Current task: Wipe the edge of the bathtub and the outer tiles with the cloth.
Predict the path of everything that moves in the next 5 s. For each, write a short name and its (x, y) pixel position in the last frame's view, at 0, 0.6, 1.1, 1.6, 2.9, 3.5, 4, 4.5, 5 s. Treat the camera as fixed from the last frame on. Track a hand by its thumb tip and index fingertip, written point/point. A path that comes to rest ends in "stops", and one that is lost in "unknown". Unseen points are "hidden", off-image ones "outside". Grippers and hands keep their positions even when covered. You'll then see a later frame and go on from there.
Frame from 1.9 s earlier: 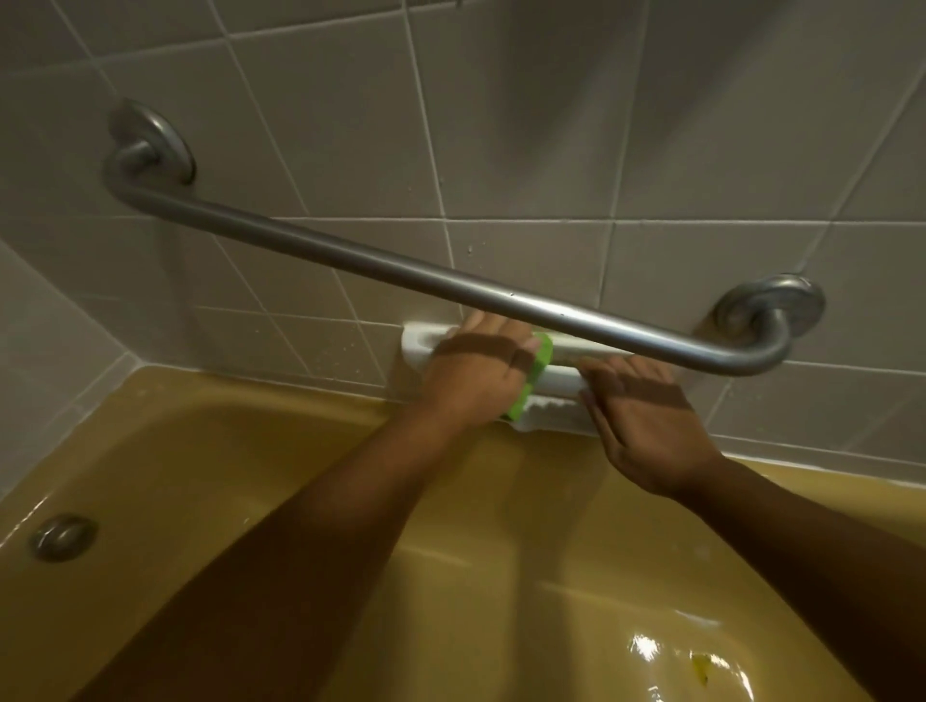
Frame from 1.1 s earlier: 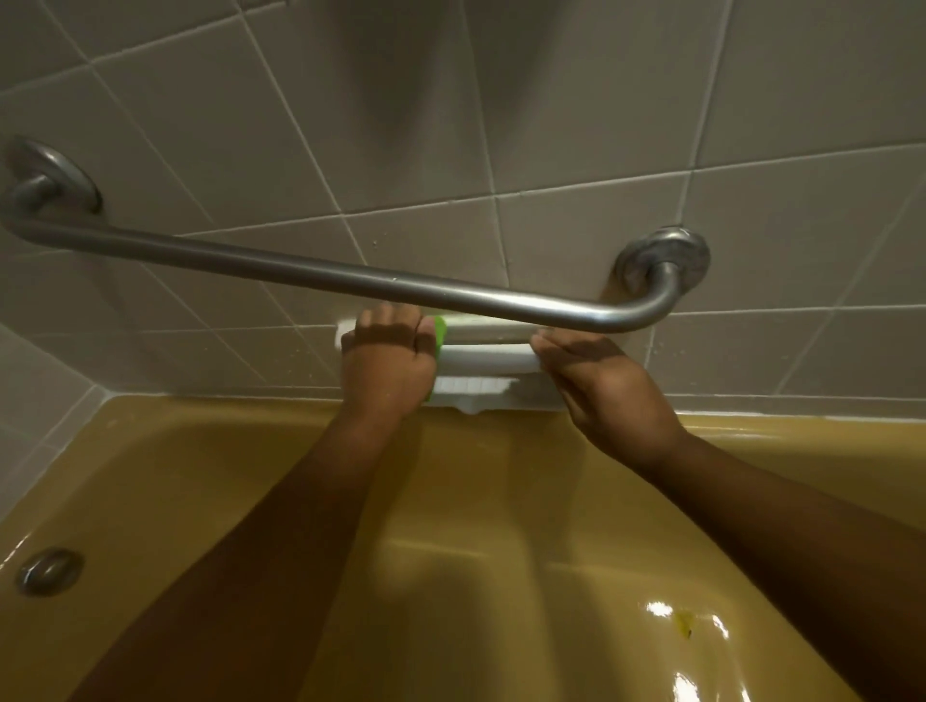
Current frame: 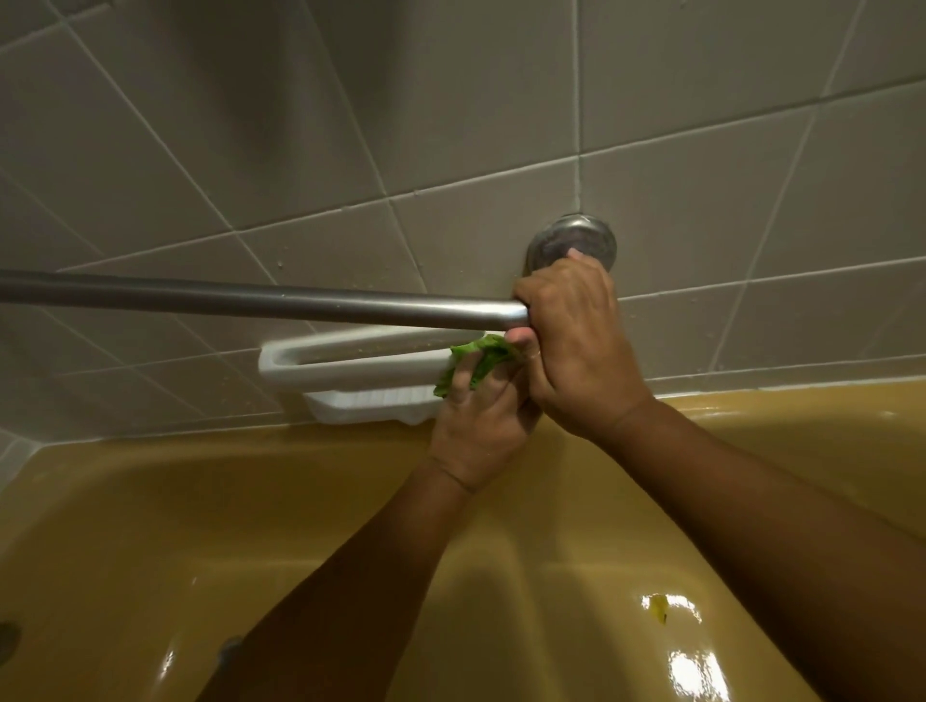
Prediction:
green cleaning cloth: (477, 362) (435, 395) (407, 402) (443, 477) (491, 659) (459, 695) (461, 695) (449, 675) outside
left hand: (525, 394)/(538, 360) (472, 428)/(466, 392) (432, 430)/(418, 404) (427, 452)/(427, 443) (448, 616)/(460, 595) (403, 618)/(412, 585) (388, 668)/(372, 598) (401, 670)/(402, 637) outside/(390, 675)
right hand: (517, 309)/(521, 300) (523, 320)/(531, 277) (475, 409)/(490, 344) (443, 523)/(443, 444) (499, 575)/(487, 599) (492, 638)/(483, 575) (514, 666)/(543, 594) outside/(503, 690) (408, 696)/(418, 655)

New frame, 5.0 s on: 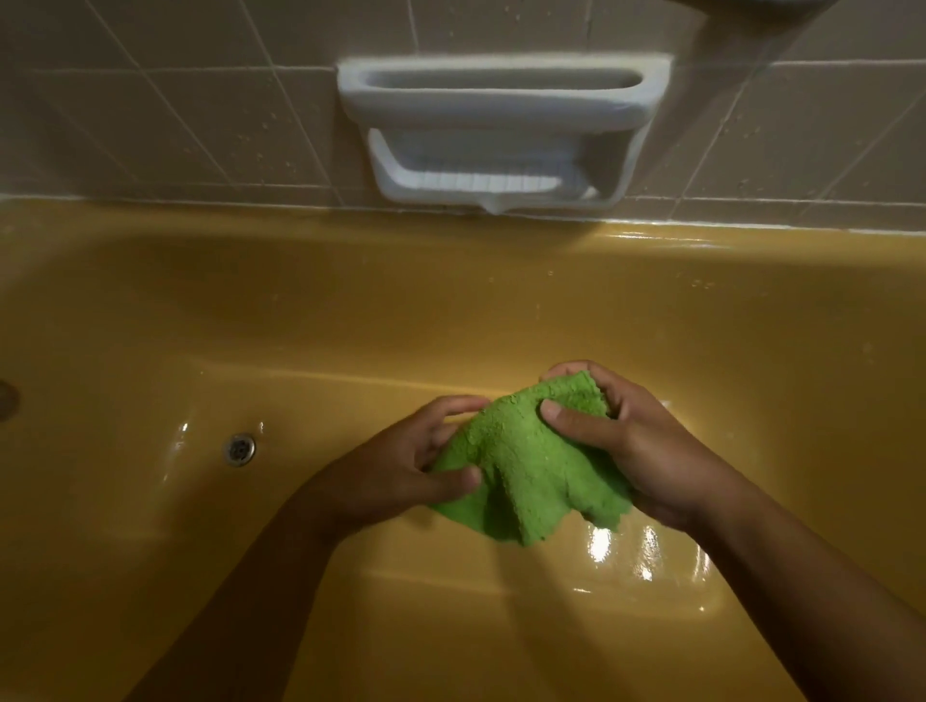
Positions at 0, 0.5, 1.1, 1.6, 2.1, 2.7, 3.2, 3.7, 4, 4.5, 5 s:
green cleaning cloth: (531, 459) (492, 443) (501, 370) (525, 311) (516, 245) (407, 231) (375, 224) (376, 256) (367, 246) (424, 236) (392, 228)
left hand: (482, 477)/(494, 415) (489, 419)/(452, 355) (487, 384)/(477, 344) (512, 308)/(496, 300) (512, 223)/(502, 225) (343, 242)/(340, 219) (306, 241)/(308, 214) (294, 241)/(294, 211) (292, 240)/(294, 211) (307, 248)/(300, 219) (305, 244)/(298, 210)
right hand: (544, 413)/(537, 392) (502, 401)/(522, 353) (510, 381)/(514, 329) (547, 308)/(555, 296) (520, 261)/(533, 213) (394, 258)/(405, 213) (347, 247)/(371, 208) (348, 263)/(395, 256) (339, 240)/(395, 253) (403, 246)/(445, 218) (376, 253)/(401, 208)

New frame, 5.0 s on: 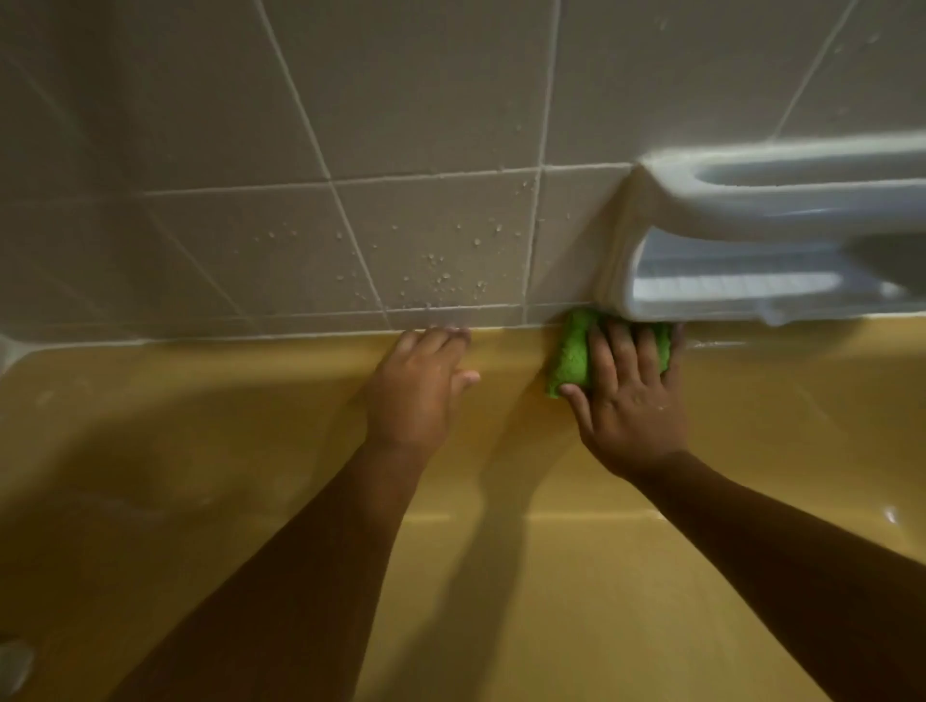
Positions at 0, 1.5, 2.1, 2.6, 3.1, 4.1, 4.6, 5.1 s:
green cleaning cloth: (593, 347) (11, 409) outside (19, 387) (9, 437) outside outside outside
left hand: (469, 376)/(459, 333) outside (3, 498)/outside (7, 497)/outside outside outside outside outside
right hand: (572, 380)/(603, 321) outside/(11, 382) outside/(9, 414) outside/(27, 375) outside/(27, 414) outside outside outside

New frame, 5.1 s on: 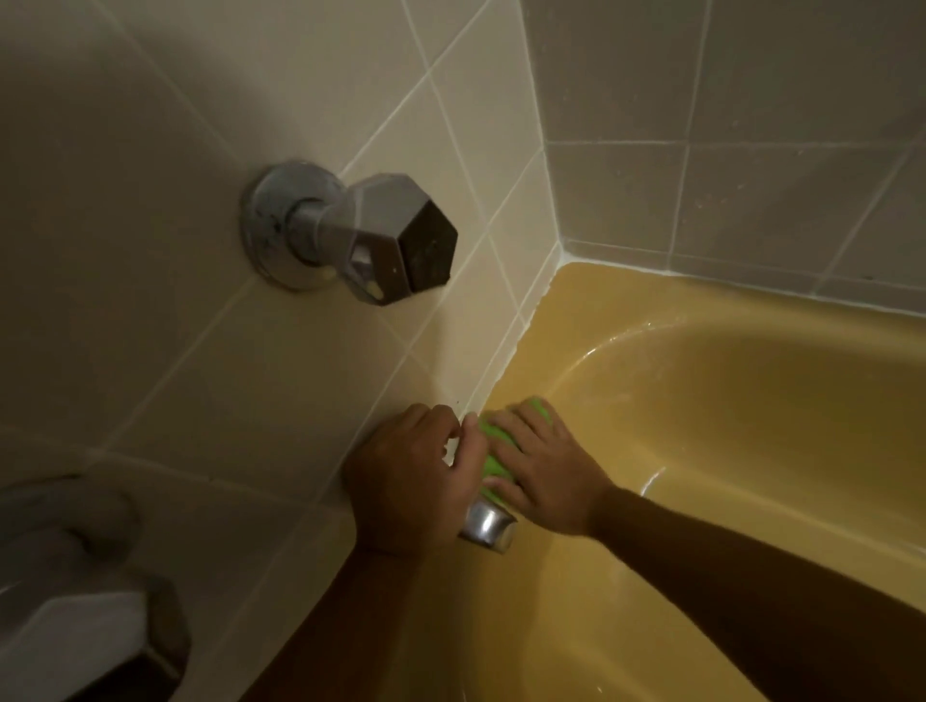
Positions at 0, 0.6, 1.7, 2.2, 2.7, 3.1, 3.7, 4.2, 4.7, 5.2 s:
green cleaning cloth: (502, 446) (499, 465) outside outside outside outside outside outside outside outside
left hand: (456, 410)/(446, 450) (459, 416)/(447, 456) outside outside outside outside outside/(441, 660) outside/(470, 701) outside outside
right hand: (488, 471)/(480, 429) (471, 509)/(471, 449) outside/(364, 682) outside outside outside outside outside outside outside

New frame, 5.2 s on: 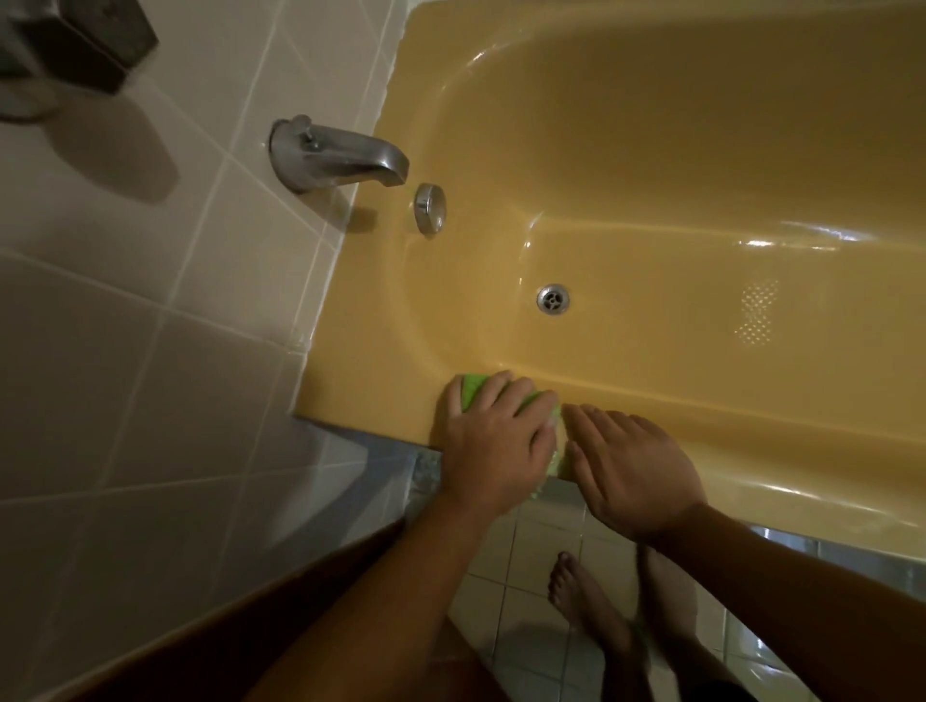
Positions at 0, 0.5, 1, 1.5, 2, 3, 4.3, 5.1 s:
green cleaning cloth: (495, 404) (510, 424) (560, 444) (633, 461) (701, 475) (899, 510) outside outside
left hand: (543, 420)/(544, 398) (546, 427)/(543, 405) (591, 436)/(582, 412) (668, 448)/(647, 426) (735, 464)/(712, 438) outside/(917, 482) outside outside
right hand: (572, 447)/(576, 416) (638, 459)/(635, 425) (755, 493)/(748, 447) (879, 516)/(858, 470) outside/(921, 483) outside outside outside

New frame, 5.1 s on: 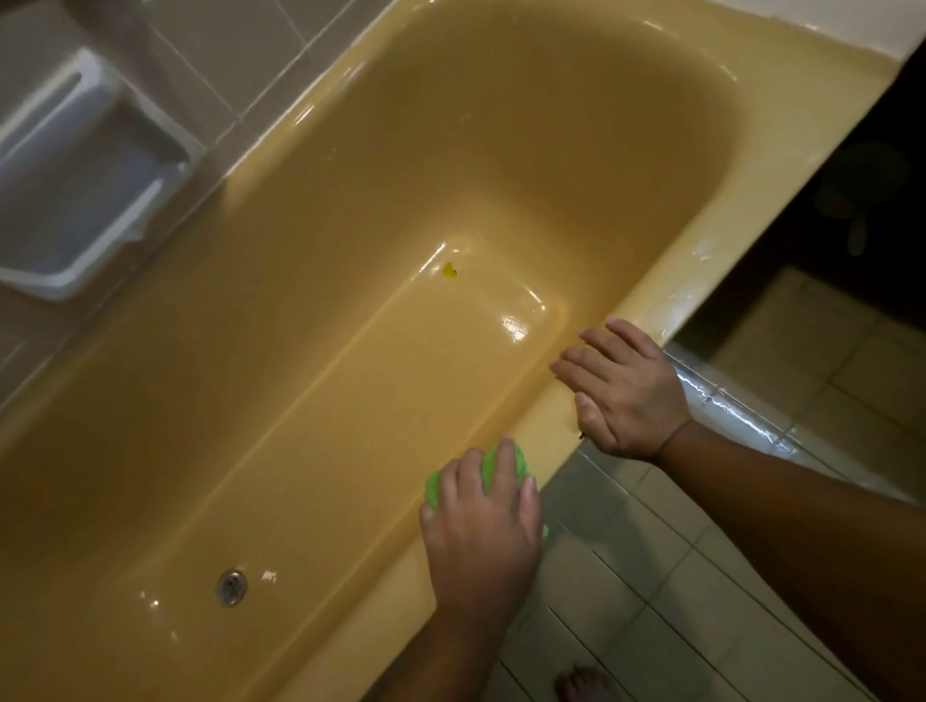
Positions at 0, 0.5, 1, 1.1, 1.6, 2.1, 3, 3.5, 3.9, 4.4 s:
green cleaning cloth: (482, 481) (506, 457) (545, 409) (579, 374) (659, 275) (728, 201) (770, 125) (801, 79) (895, 145) outside
left hand: (526, 490)/(502, 452) (533, 457)/(509, 424) (577, 411)/(552, 381) (611, 368)/(584, 340) (696, 265)/(662, 244) (764, 177)/(728, 164) (810, 108)/(798, 86) (859, 54)/(846, 38) outside outside
right hand: (579, 387)/(564, 360) (599, 364)/(580, 338) (629, 336)/(611, 302) (631, 334)/(615, 298) (732, 228)/(749, 179) (808, 196)/(809, 144) (859, 147)/(866, 85) (919, 104)/outside outside outside

